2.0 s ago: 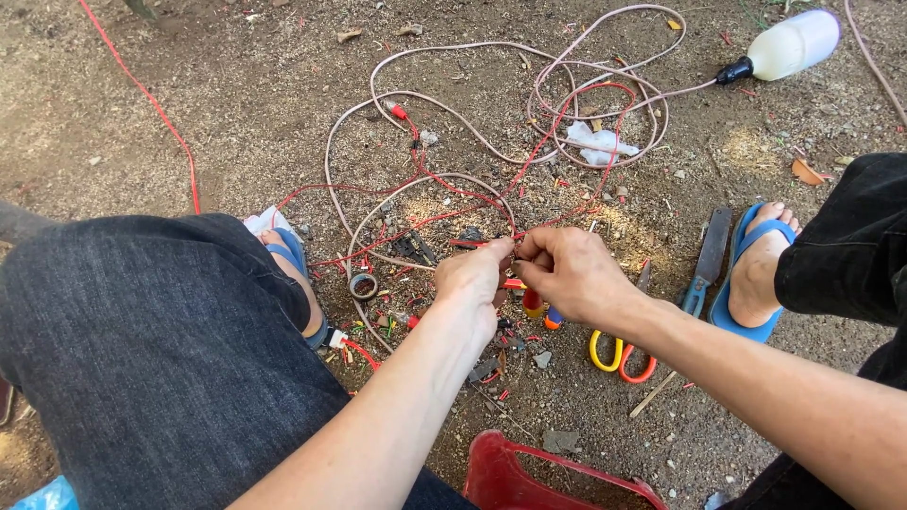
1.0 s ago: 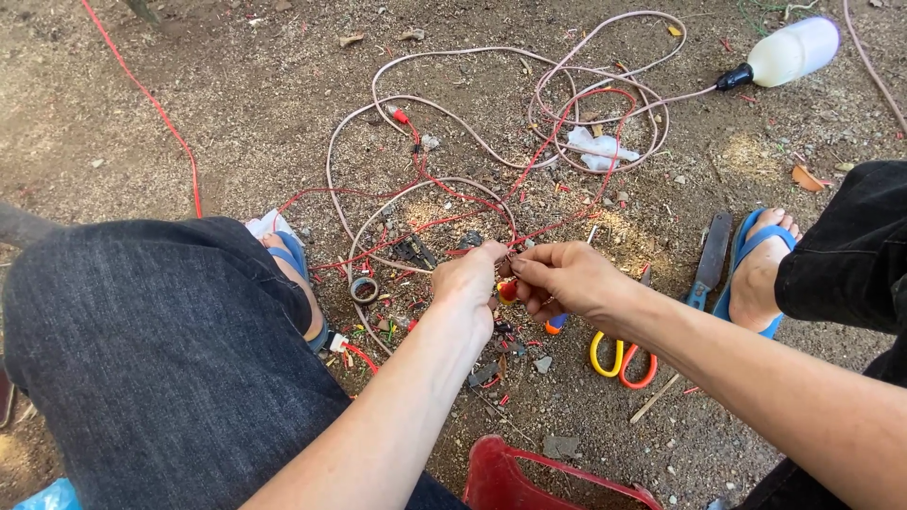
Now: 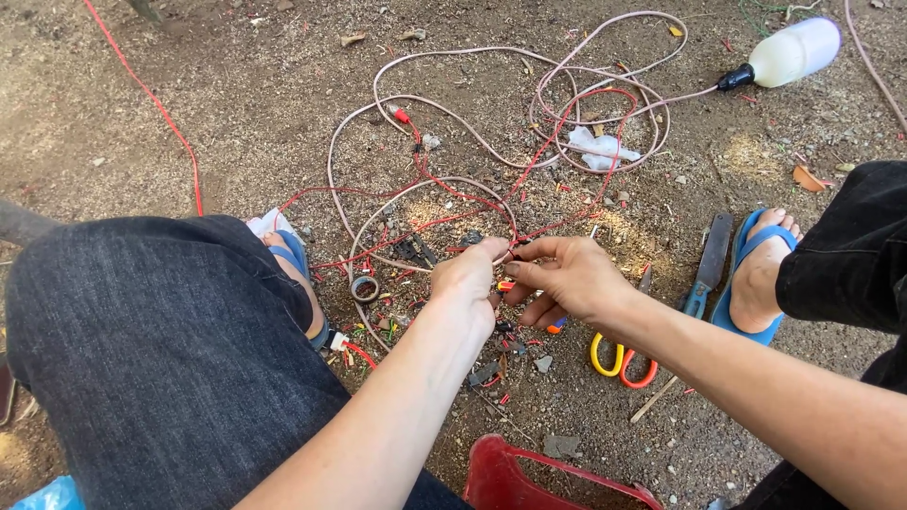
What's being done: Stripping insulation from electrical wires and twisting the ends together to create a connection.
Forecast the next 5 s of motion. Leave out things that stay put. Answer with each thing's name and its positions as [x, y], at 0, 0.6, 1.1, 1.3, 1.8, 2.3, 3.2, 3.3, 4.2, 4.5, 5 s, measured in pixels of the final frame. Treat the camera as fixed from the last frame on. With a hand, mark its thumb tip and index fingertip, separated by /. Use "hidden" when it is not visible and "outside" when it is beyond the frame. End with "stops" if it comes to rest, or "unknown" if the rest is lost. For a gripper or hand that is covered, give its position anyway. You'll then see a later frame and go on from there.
left hand: [515, 242]/[487, 259] [509, 237]/[493, 253] [522, 231]/[505, 229] [517, 232]/[500, 232] [526, 234]/[510, 239] [524, 239]/[508, 246] [523, 237]/[514, 236] [522, 236]/[513, 236] [511, 247]/[503, 252] [505, 242]/[499, 255] [512, 237]/[497, 258]
right hand: [508, 271]/[508, 264] [513, 271]/[509, 258] [521, 251]/[514, 248] [524, 252]/[516, 252] [525, 255]/[518, 260] [527, 255]/[519, 260] [530, 250]/[525, 255] [528, 250]/[524, 256] [511, 264]/[501, 259] [504, 266]/[500, 265] [514, 262]/[513, 263]

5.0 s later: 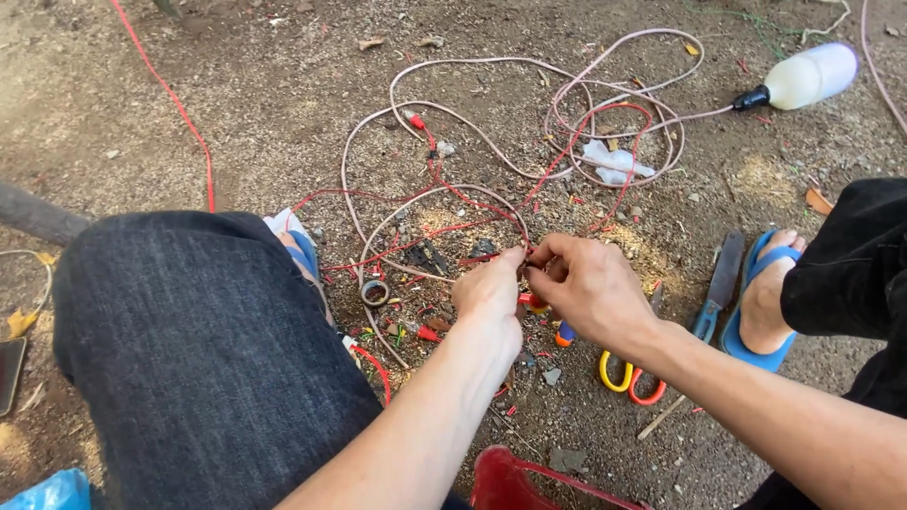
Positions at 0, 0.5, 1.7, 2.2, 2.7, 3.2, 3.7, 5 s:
red electrical wire: [524, 256] [550, 259] [543, 258] [544, 261] [550, 260] [553, 261] [543, 255] [552, 265]
left hand: [529, 248]/[512, 268] [550, 257]/[535, 271] [547, 254]/[507, 278] [547, 259]/[512, 281] [557, 253]/[537, 270] [560, 249]/[542, 267] [542, 244]/[519, 261] [558, 251]/[548, 269]
right hand: [532, 274]/[530, 274] [555, 282]/[559, 291] [551, 284]/[542, 278] [552, 287]/[538, 288] [556, 281]/[539, 287] [558, 277]/[545, 298] [555, 272]/[543, 268] [551, 276]/[546, 277]

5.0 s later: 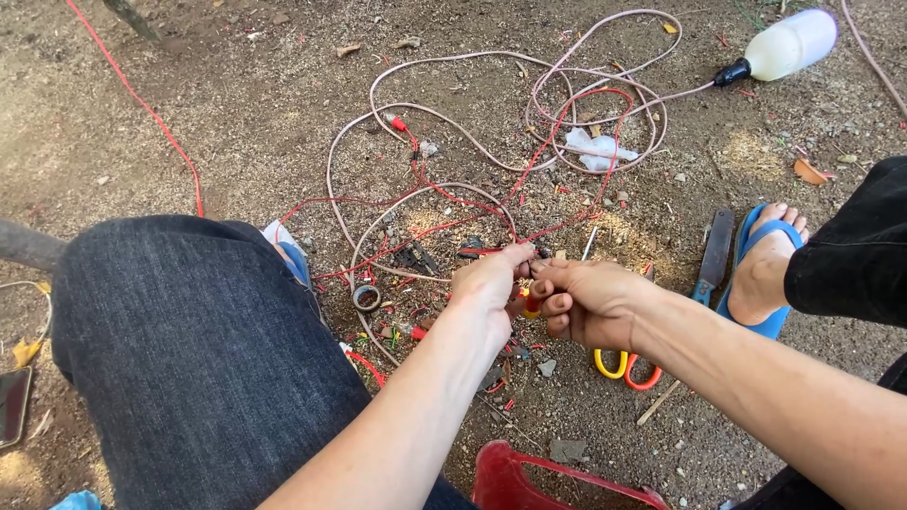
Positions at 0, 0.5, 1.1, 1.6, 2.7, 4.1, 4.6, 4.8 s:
red electrical wire: [533, 258] [527, 257] [522, 250] [526, 242] [523, 252] [522, 255] [545, 235] [539, 238]
left hand: [537, 244]/[529, 262] [531, 241]/[516, 259] [526, 231]/[513, 248] [527, 233]/[517, 239] [533, 251]/[507, 267] [520, 255]/[493, 274] [546, 224]/[538, 226] [541, 228]/[534, 233]
right hand: [533, 269]/[529, 270] [530, 268]/[526, 268] [527, 263]/[524, 264] [527, 254]/[525, 259] [527, 273]/[521, 273] [530, 273]/[523, 277] [549, 239]/[546, 249] [539, 244]/[540, 254]

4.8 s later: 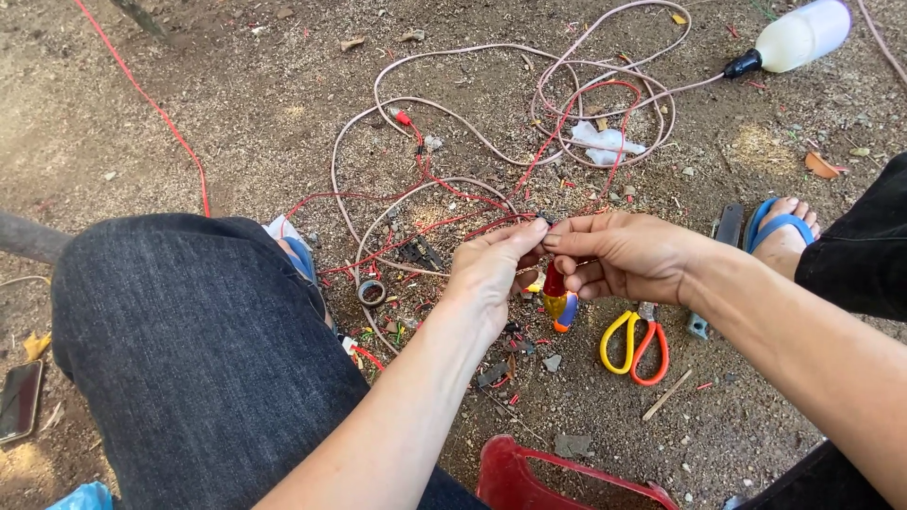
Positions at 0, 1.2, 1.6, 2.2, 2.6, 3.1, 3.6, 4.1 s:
red electrical wire: [546, 232] [536, 211] [533, 210] [534, 211] [532, 210] [532, 211] [536, 217] [527, 213]
left hand: [548, 222]/[540, 227] [537, 196]/[534, 202] [502, 186]/[509, 200] [530, 204]/[518, 205] [526, 206]/[518, 205] [528, 206]/[520, 205] [536, 211]/[525, 213] [483, 186]/[497, 192]
right hand: [545, 239]/[546, 249] [543, 222]/[534, 220] [545, 224]/[536, 220] [547, 223]/[535, 222] [546, 221]/[534, 220] [547, 219]/[535, 219] [548, 225]/[534, 226] [551, 220]/[535, 215]

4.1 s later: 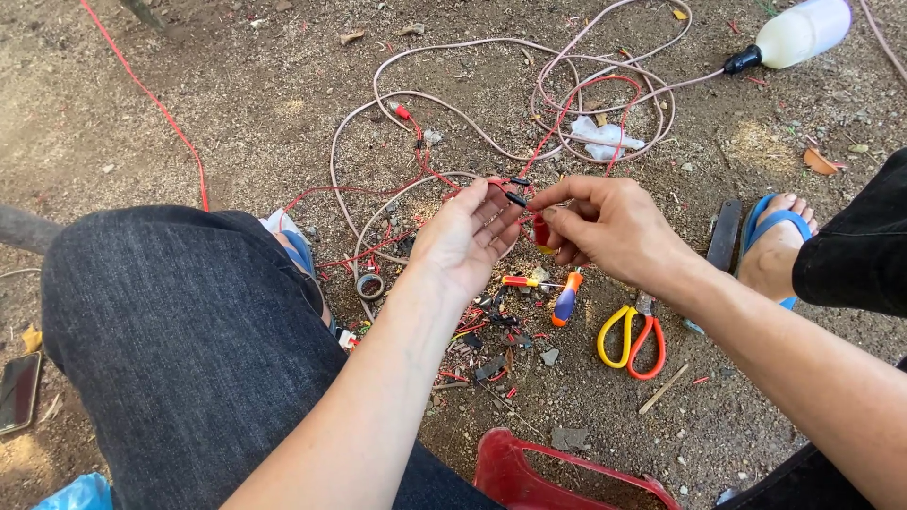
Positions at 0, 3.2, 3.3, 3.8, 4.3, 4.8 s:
red electrical wire: [526, 207] [573, 120] [568, 106] [574, 120] [556, 145] [562, 142]
left hand: [482, 180]/[496, 186] [572, 238]/[579, 222] [583, 212]/[591, 199] [550, 171]/[561, 198] [563, 164]/[571, 186] [566, 159]/[580, 173]
right hand: [549, 214]/[533, 209] outside outside outside [559, 66]/[533, 56] [599, 46]/[571, 48]

